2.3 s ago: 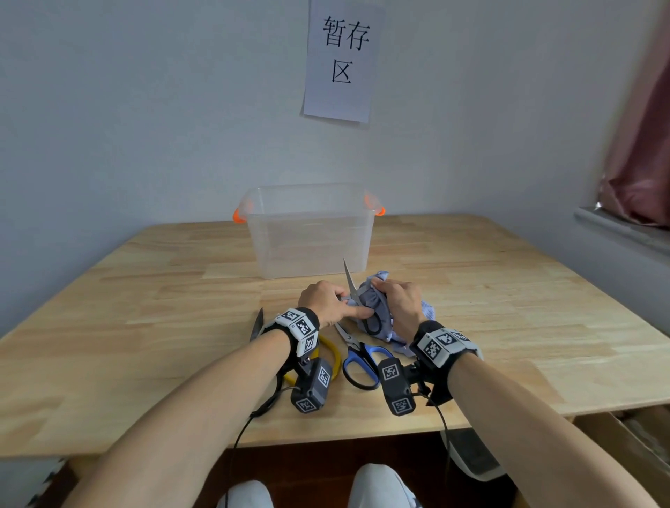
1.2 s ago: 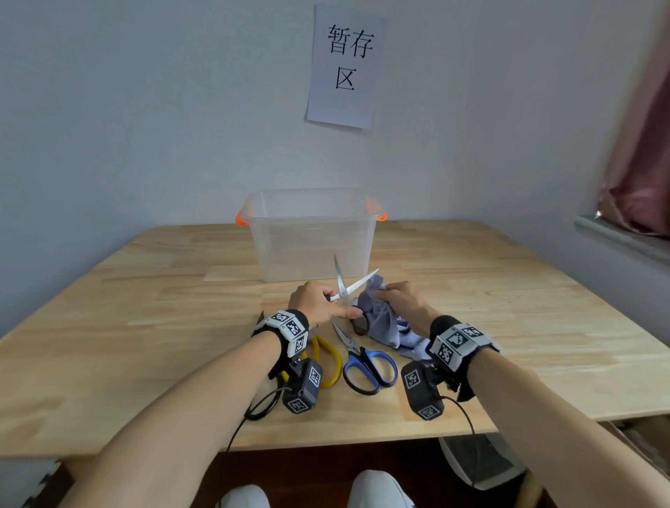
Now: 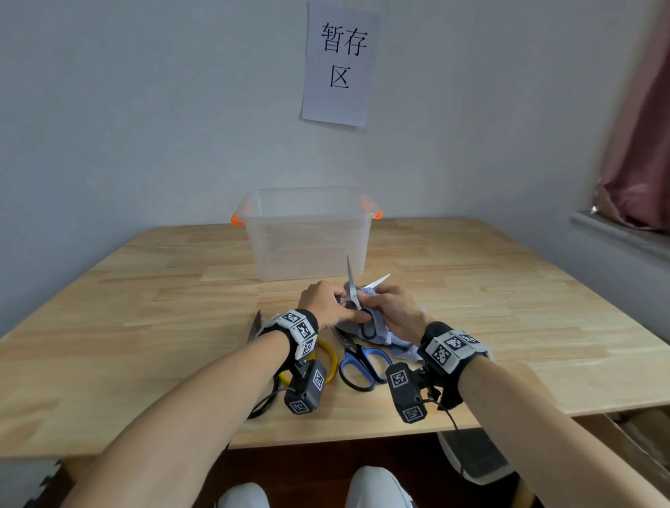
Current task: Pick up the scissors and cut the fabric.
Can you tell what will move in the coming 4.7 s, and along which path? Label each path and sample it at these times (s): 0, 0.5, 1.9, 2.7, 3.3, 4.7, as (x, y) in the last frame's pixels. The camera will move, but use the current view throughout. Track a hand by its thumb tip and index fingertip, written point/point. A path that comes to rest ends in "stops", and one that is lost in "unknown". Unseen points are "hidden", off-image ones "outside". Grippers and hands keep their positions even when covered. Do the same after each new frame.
small black-handled scissors: (355, 297) (354, 294) (358, 298) (349, 295) (344, 296) (341, 300)
left hand: (372, 315)/(349, 313) (373, 310)/(353, 307) (376, 312)/(340, 307) (369, 308)/(337, 308) (366, 309)/(335, 310) (363, 312)/(337, 313)
right hand: (358, 296)/(353, 299) (358, 289)/(347, 302) (368, 281)/(363, 295) (359, 288)/(353, 305) (354, 292)/(349, 311) (363, 283)/(359, 300)

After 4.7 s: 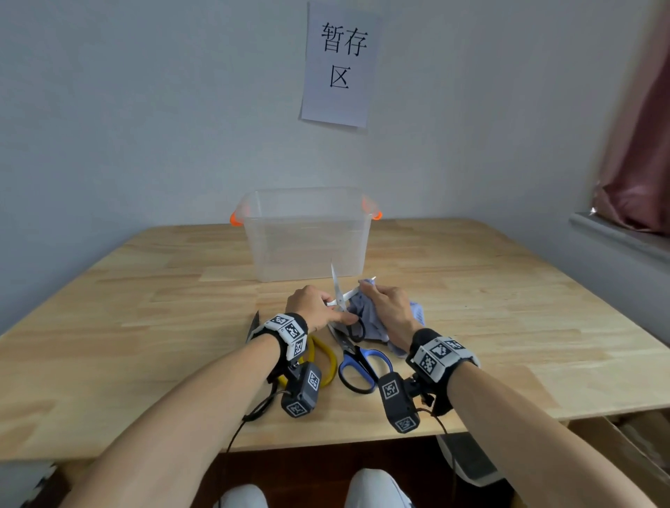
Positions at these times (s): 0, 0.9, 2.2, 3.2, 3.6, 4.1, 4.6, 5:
small black-handled scissors: (340, 302) (344, 300) (350, 296) (343, 280) (352, 272) (346, 275) (339, 284) (339, 285)
left hand: (362, 314)/(336, 315) (364, 313)/(328, 308) (372, 311)/(341, 313) (361, 273)/(348, 293) (364, 270)/(354, 282) (352, 282)/(361, 288) (352, 291)/(345, 298) (350, 282)/(342, 300)
right hand: (363, 285)/(358, 302) (372, 277)/(371, 297) (357, 292)/(351, 301) (372, 287)/(369, 301) (359, 294)/(358, 308) (363, 297)/(360, 312) (370, 294)/(367, 308) (401, 283)/(395, 295)

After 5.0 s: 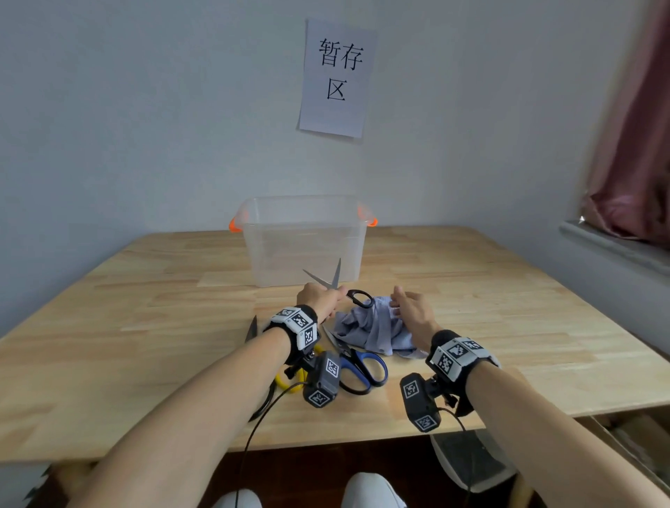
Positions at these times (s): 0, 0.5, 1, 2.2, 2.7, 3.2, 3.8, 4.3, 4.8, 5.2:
small black-handled scissors: (335, 289) (353, 286) (355, 284) (356, 293) (360, 299) (360, 301) (358, 298) (359, 300) (357, 301) (354, 303)
blue striped fabric: (377, 327) (384, 327) (389, 316) (366, 322) stops
left hand: (346, 286)/(338, 304) (366, 285)/(346, 299) (370, 289)/(342, 295) (370, 303)/(342, 308) (374, 312)/(344, 307) (373, 312)/(346, 311) (371, 312)/(343, 306) stops
right hand: (396, 287)/(389, 299) (414, 314)/(418, 322) (405, 272)/(409, 292) (360, 289)/(362, 298) (361, 295)/(373, 308) (369, 286)/(383, 303) (360, 291)/(371, 309) (369, 286)/(385, 304) (360, 295)/(374, 312) (365, 291)/(369, 307)

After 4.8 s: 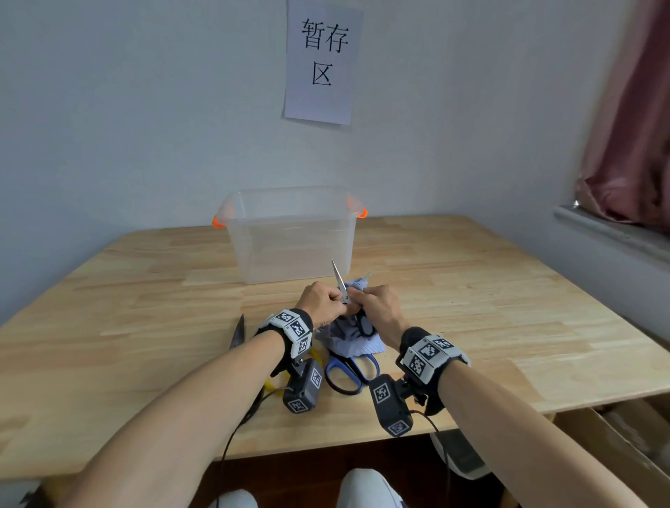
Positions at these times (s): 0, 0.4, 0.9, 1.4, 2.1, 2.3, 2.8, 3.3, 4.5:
right hand: (349, 291)/(363, 308) (354, 287)/(358, 304) (354, 284)/(338, 301) (343, 287)/(347, 301) (356, 293)/(344, 301) (353, 293)/(347, 305) (349, 292)/(352, 305) (355, 284)/(357, 297) (353, 290)/(364, 307)

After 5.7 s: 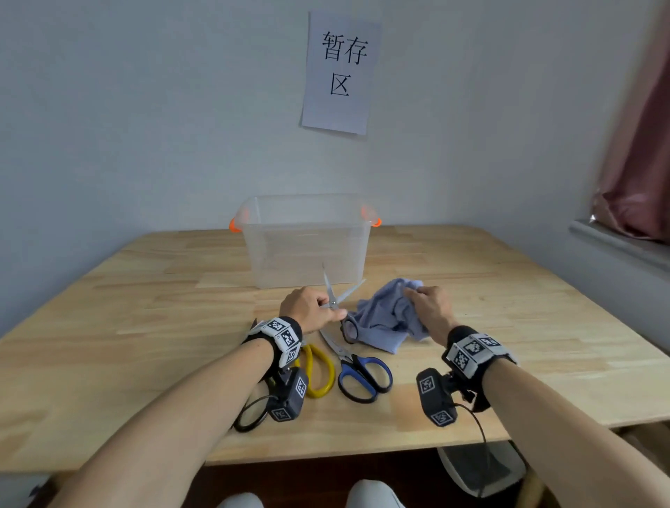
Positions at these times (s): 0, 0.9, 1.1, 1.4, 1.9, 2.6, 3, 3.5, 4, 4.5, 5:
small black-handled scissors: (334, 304) (360, 302) (360, 301) (361, 299) (368, 306) (363, 305) (361, 308) (362, 305) (359, 306) stops
blue striped fabric: (387, 315) (372, 325) (371, 325) (369, 325) (375, 326) (367, 330) (369, 332) (372, 326) (373, 326) (373, 324) (382, 319)
left hand: (347, 312)/(315, 310) (371, 314)/(345, 308) (372, 317)/(349, 312) (376, 317)/(348, 312) (380, 323)/(353, 315) (371, 321)/(346, 315) (372, 324)/(345, 317) (376, 321)/(345, 314) (373, 321)/(341, 312) stops
right hand: (406, 291)/(411, 307) (369, 308)/(358, 312) (368, 310)/(361, 310) (365, 297)/(363, 304) (378, 294)/(371, 302) (368, 300)/(367, 315) (367, 306)/(368, 315) (377, 292)/(373, 307) (376, 295)/(371, 306) (380, 294)/(378, 306) (402, 290)/(401, 303)

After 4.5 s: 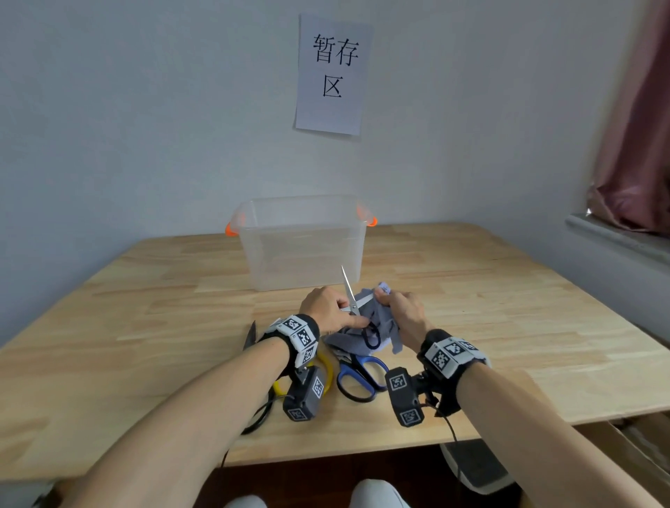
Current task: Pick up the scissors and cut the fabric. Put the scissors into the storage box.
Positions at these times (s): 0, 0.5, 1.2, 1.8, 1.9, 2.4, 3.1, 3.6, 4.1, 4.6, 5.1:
small black-handled scissors: (355, 307) (354, 308) (347, 277) (338, 270) (334, 269) (327, 278) (315, 281) (318, 278) (329, 268) (321, 226) (307, 184)
left hand: (369, 322)/(336, 314) (367, 321)/(332, 314) (361, 282)/(335, 291) (333, 272)/(337, 277) (333, 274)/(333, 275) (338, 285)/(328, 286) (324, 285)/(318, 287) (322, 280)/(325, 290) (306, 264)/(305, 258) (295, 225)/(293, 227) (285, 183)/(284, 187)
right hand: (376, 293)/(374, 305) (398, 288)/(397, 301) (376, 282)/(377, 289) (367, 275)/(361, 285) (362, 276)/(355, 286) (351, 289)/(348, 296) (337, 293)/(341, 285) (342, 300)/(346, 304) (354, 275)/(360, 274) (345, 223)/(347, 220) (327, 191)/(330, 180)

